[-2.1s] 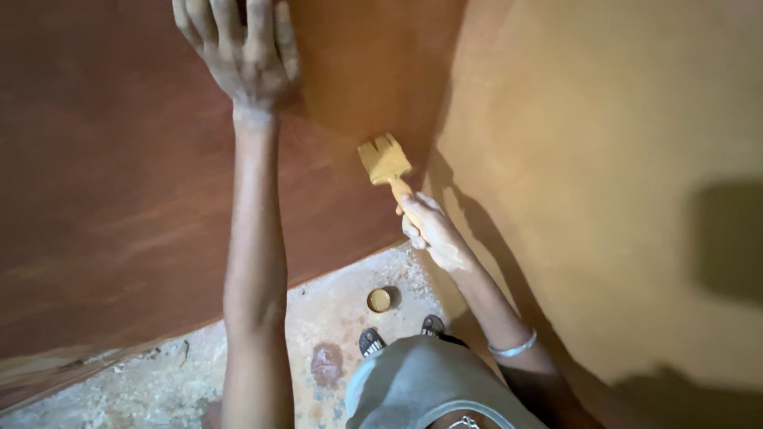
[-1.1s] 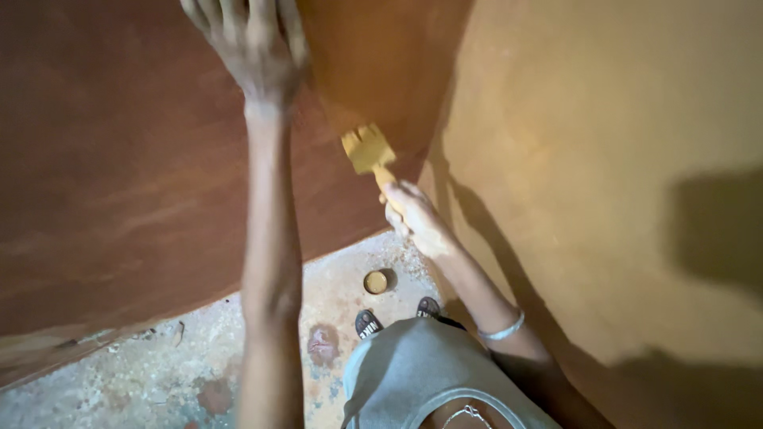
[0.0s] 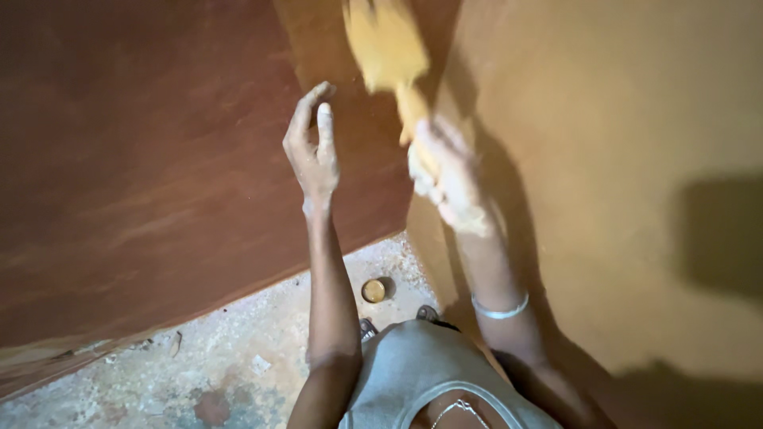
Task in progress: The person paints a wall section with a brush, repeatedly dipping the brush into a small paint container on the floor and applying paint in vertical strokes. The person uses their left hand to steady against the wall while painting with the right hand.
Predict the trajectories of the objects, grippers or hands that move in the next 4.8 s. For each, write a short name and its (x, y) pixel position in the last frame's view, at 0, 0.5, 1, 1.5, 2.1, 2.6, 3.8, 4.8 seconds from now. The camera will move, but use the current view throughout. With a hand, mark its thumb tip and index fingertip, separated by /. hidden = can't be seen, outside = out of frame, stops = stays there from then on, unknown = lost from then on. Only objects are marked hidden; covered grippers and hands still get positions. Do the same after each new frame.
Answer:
wide paintbrush coated in yellow paint: (398, 76) (406, 170) (449, 11) (390, 168) (344, 12) (397, 120) outside (383, 37)
left hand: (324, 102)/(324, 84) (335, 93)/(332, 70) (316, 83)/(310, 56) (309, 79)/(303, 52) (285, 86)/(284, 61) (317, 75)/(318, 53) outside (270, 20)/outside
right hand: (423, 127)/(411, 143) (415, 183)/(411, 199) (461, 22)/(432, 49) (402, 184)/(398, 202) (375, 65)/(357, 85) (416, 154)/(406, 170) (372, 32)/(352, 51) (402, 92)/(388, 100)

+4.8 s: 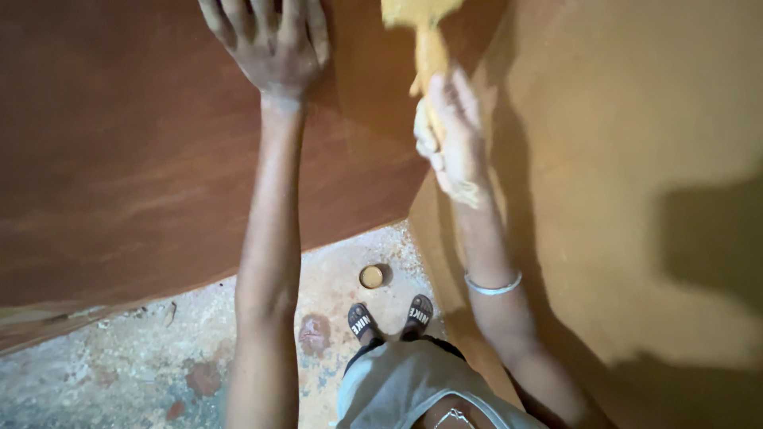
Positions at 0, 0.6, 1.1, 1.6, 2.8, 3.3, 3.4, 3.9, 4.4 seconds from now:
wide paintbrush coated in yellow paint: (427, 30) (418, 108) (403, 186) (420, 92) (386, 186) (387, 128) (378, 131) (381, 157) (377, 184)
left hand: outside (315, 57)/(295, 15) (313, 60)/(294, 17) (310, 58)/(292, 17) (311, 62)/(299, 30) (303, 64)/(287, 39) (301, 65)/(285, 38) (299, 67)/(283, 32) (306, 87)/(296, 51)
right hand: (440, 89)/(423, 95) (436, 154)/(423, 160) (413, 201)/(404, 216) (434, 148)/(413, 148) (398, 207)/(392, 217) (407, 176)/(392, 160) (397, 173)/(384, 167) (396, 185)/(386, 197) (389, 203)/(382, 214)

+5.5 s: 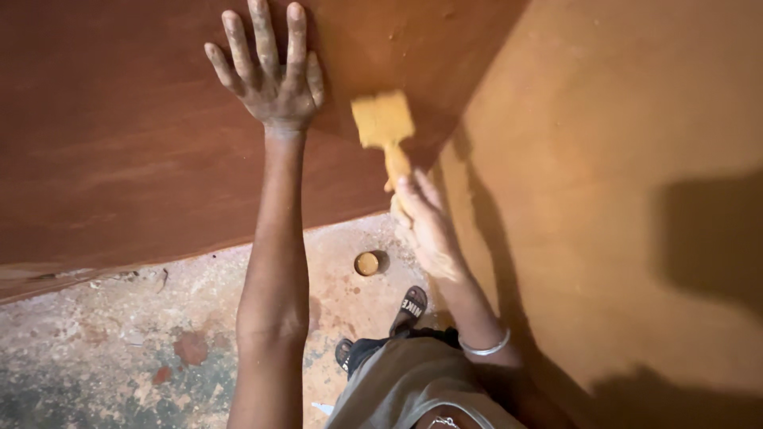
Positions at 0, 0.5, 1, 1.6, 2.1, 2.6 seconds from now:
wide paintbrush coated in yellow paint: (390, 143) (406, 146) (447, 81) (388, 151) (385, 141) (397, 118)
left hand: (302, 54)/(294, 6) (301, 52)/(291, 8) (303, 83)/(293, 48) (309, 80)/(300, 46) stops
right hand: (405, 179)/(390, 186) (418, 176)/(405, 183) (457, 154)/(431, 147) (403, 183)/(392, 193) (395, 180)/(384, 181) (417, 178)/(398, 175)

